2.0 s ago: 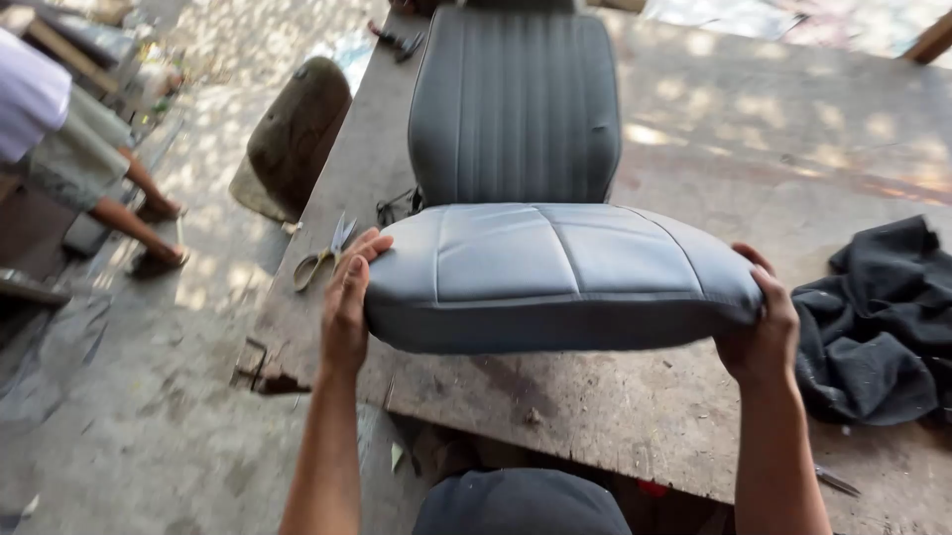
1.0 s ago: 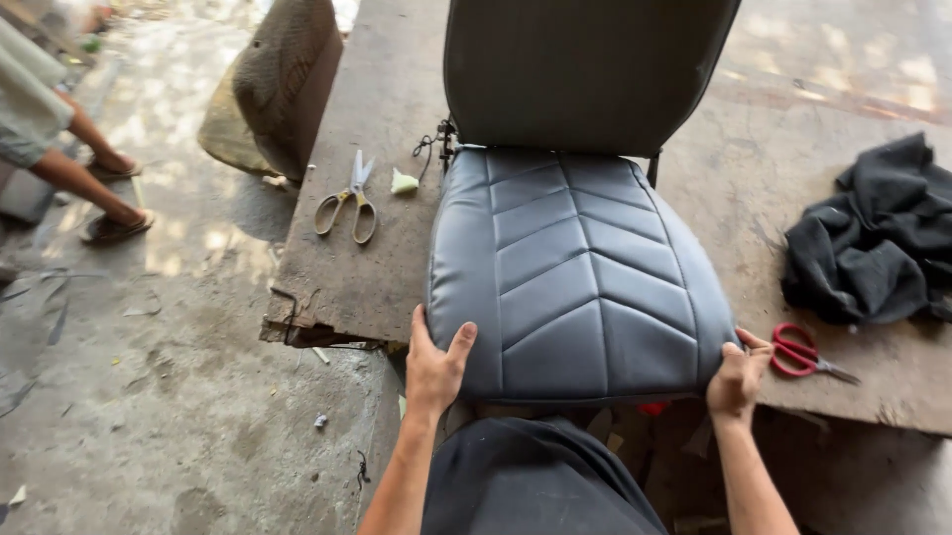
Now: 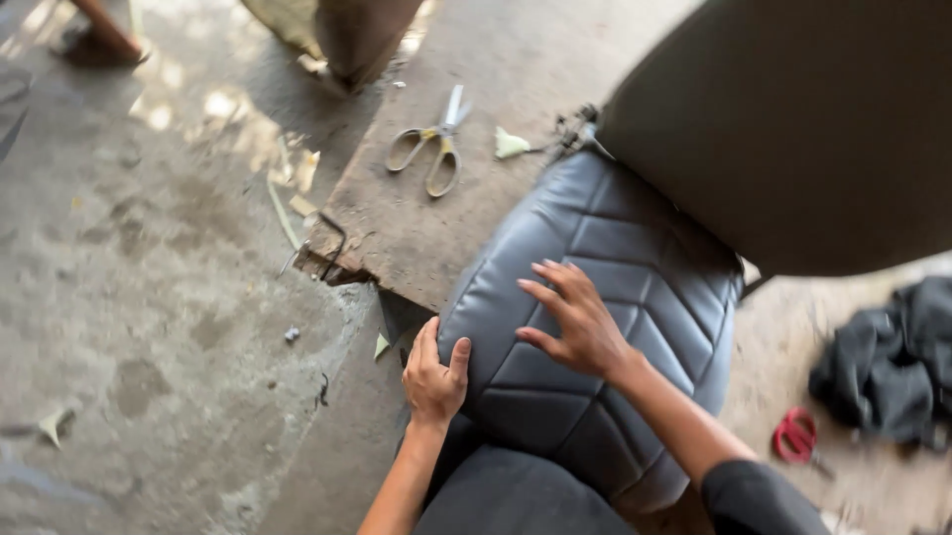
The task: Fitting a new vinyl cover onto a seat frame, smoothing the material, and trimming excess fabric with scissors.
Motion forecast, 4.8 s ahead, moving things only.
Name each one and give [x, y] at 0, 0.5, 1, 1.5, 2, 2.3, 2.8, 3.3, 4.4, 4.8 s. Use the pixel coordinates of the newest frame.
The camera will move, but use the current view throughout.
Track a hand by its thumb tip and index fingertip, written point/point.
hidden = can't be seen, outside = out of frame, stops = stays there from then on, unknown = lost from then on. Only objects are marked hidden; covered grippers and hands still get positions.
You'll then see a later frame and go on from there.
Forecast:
car seat with gray vinyl cover: [654, 275] [619, 255] [600, 245] [599, 250] [595, 250] [609, 252] [615, 246] [632, 245] [645, 238] [653, 256]
left hand: [465, 341]/[436, 318] [469, 301]/[449, 280] [456, 294]/[447, 289] [456, 279]/[461, 295] [458, 276]/[476, 280] [469, 279]/[494, 297] [490, 270]/[504, 319] [492, 309]/[503, 328] [548, 221]/[505, 225] [550, 220]/[526, 223]
right hand: [514, 333]/[522, 282] [475, 304]/[468, 262] [458, 282]/[478, 257] [447, 270]/[481, 257] [443, 272]/[493, 274] [461, 270]/[506, 274] [484, 276]/[515, 275] [504, 314]/[488, 276] [503, 200]/[530, 204] [699, 238]/[703, 219]

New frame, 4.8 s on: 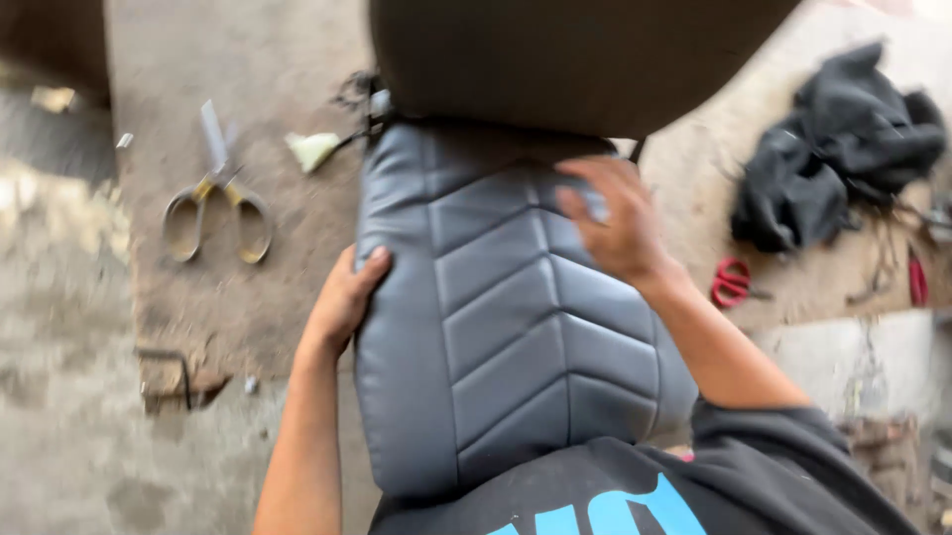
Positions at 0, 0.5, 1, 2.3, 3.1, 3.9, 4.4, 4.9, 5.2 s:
car seat with gray vinyl cover: [533, 215] [559, 223] [559, 243] [581, 257] [565, 252] [550, 241] [566, 246] [576, 259] [597, 268]
left hand: [400, 239]/[385, 235] [406, 220]/[366, 165] [578, 357]/[569, 293] [646, 310]/[630, 287] [621, 209]/[622, 203] [635, 205]/[631, 204] [631, 230]/[645, 221] [654, 373]/[664, 342] [639, 409]/[645, 376]
right hand: [567, 192]/[563, 168] [725, 321]/[715, 302] [692, 343]/[696, 318] [638, 318]/[625, 324] [632, 293]/[642, 259] [607, 236]/[627, 220] [631, 239]/[628, 223] [623, 423]/[598, 407] [603, 399]/[618, 394]

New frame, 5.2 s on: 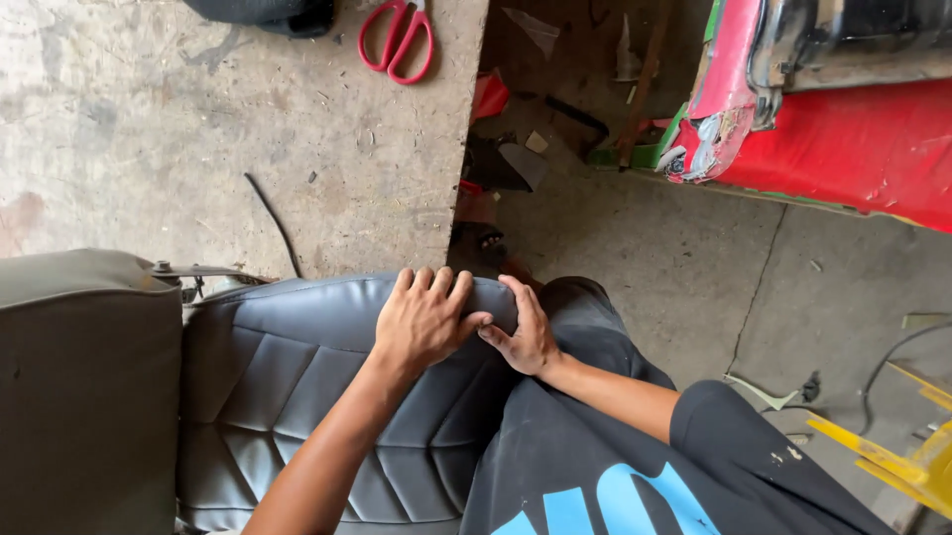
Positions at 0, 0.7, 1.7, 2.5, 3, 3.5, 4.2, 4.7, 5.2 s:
car seat with gray vinyl cover: [268, 409] [271, 408] [285, 397] [293, 419] [272, 420] [278, 411] [307, 377] [286, 370] [247, 413]
left hand: [485, 317]/[461, 278] [500, 290]/[492, 282] [537, 301]/[507, 295] [522, 325]/[508, 263] [454, 375]/[398, 365] [490, 402]/[433, 387] [505, 454]/[458, 451] [464, 531]/outside outside
right hand: [478, 328]/[501, 276] [517, 304]/[518, 297] [515, 301]/[502, 296] [518, 286]/[485, 308] [518, 300]/[497, 331] [569, 305]/[538, 322] [511, 334]/[463, 335] [536, 267]/[477, 250] [444, 306]/[456, 271]

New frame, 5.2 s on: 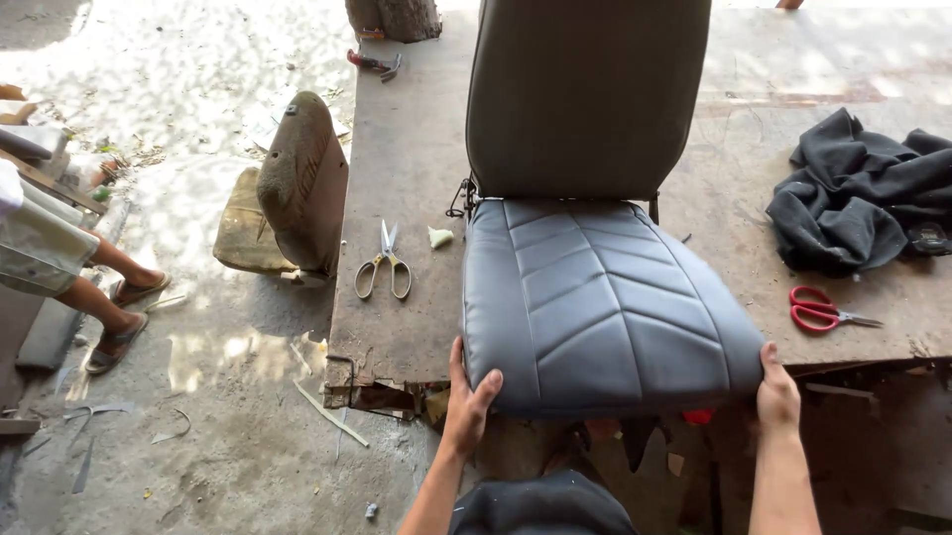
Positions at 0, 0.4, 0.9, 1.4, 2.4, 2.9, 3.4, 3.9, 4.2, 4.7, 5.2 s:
car seat with gray vinyl cover: [583, 238] [588, 229] [581, 245] [592, 239] [587, 131] [594, 138] stops
yellow-handled scissors: [384, 260] [384, 260] [384, 260] [384, 260] [384, 260] [384, 260] [383, 250] [385, 255] [395, 274] [465, 310] [488, 305]
thin black cord: [660, 255] [660, 255] [660, 255] [660, 255] [660, 255] [660, 255] [660, 255] [634, 267] [650, 277] [634, 280] [622, 281]
left hand: [495, 372]/[458, 339] [490, 319]/[454, 297] [486, 391]/[451, 367] [492, 366]/[475, 332] [487, 188]/[450, 154] [487, 222]/[480, 213] [408, 272]/[384, 255] [398, 283]/[370, 278] [395, 303]/[388, 309] [475, 336]/[466, 343] [488, 334]/[488, 334]
right hand: [768, 340]/[753, 354] [784, 292]/[782, 318] [752, 357]/[754, 350] [775, 336]/[771, 327] [773, 124]/[804, 88] [534, 228]/[548, 206] [544, 155]/[550, 166] [523, 211]/[525, 215] [580, 231]/[600, 226] [569, 221]/[574, 225] [568, 233]/[568, 239]

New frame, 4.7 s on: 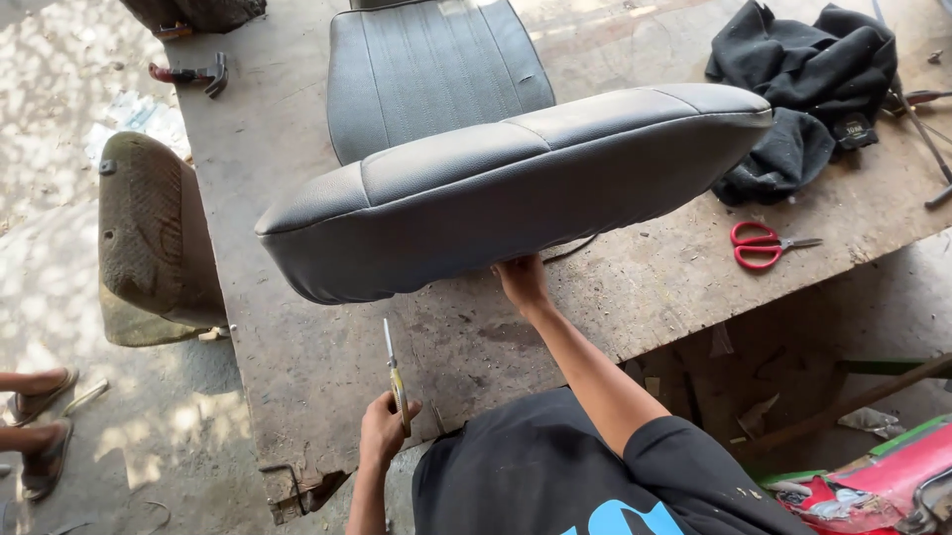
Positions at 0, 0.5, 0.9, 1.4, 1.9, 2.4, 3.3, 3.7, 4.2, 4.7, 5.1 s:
yellow-handled scissors: [396, 379] [419, 369] [410, 347] [436, 311] [450, 299] [451, 302] [416, 366] [416, 376] [416, 376] [416, 376] [412, 387]
thin black cord: [573, 251] [563, 254] [555, 261] [550, 275] [543, 276] [543, 279] [601, 332] [515, 374] [564, 341] [509, 362] [407, 340]
left hand: [417, 404]/[408, 415] [429, 404]/[429, 400] [416, 387]/[421, 367] [423, 345]/[421, 326] [448, 311]/[437, 290] [456, 317]/[437, 291] [435, 385]/[413, 356] [507, 397]/[508, 364] [459, 369]/[466, 348] [444, 333]/[420, 319] [436, 356]/[434, 350]
right hand: [480, 257]/[488, 256] [483, 268]/[484, 279] [469, 266]/[482, 275] [502, 291]/[495, 308] [491, 286]/[483, 311] [490, 288]/[481, 315] [617, 326]/[607, 329] [519, 377]/[521, 372] [520, 344]/[517, 304] [508, 327]/[499, 330] [378, 301]/[394, 281]

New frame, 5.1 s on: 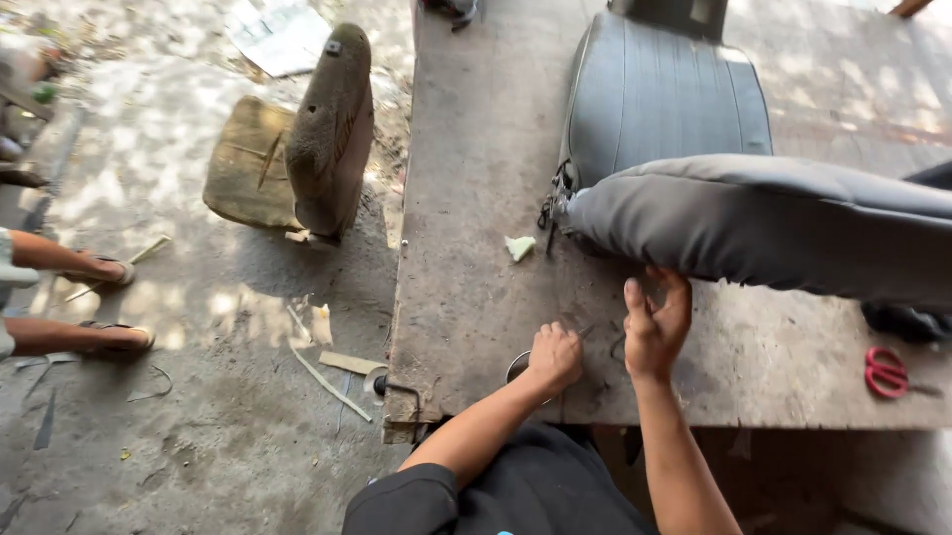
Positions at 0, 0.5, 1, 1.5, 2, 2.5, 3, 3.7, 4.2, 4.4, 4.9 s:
yellow-handled scissors: [524, 367] [503, 326] [512, 291] [513, 293] [539, 316] [535, 313] [543, 333] [550, 338] [558, 351] [563, 351] [563, 329]
left hand: [572, 349]/[568, 343] [525, 324]/[539, 304] [585, 281]/[585, 278] [588, 277]/[583, 277] [592, 272]/[593, 288] [608, 273]/[600, 285] [603, 271]/[610, 281] [604, 296]/[605, 286] [601, 302]/[603, 300] [610, 303]/[613, 301] [590, 283]/[587, 280]
right hand: [633, 280]/[653, 269] [626, 269]/[636, 261] [620, 278]/[617, 267] [615, 280]/[609, 266] [608, 286]/[622, 259] [605, 293]/[630, 252] [619, 284]/[619, 264] [610, 270]/[604, 270] [613, 278]/[601, 285] [612, 277]/[612, 266] [614, 280]/[626, 325]

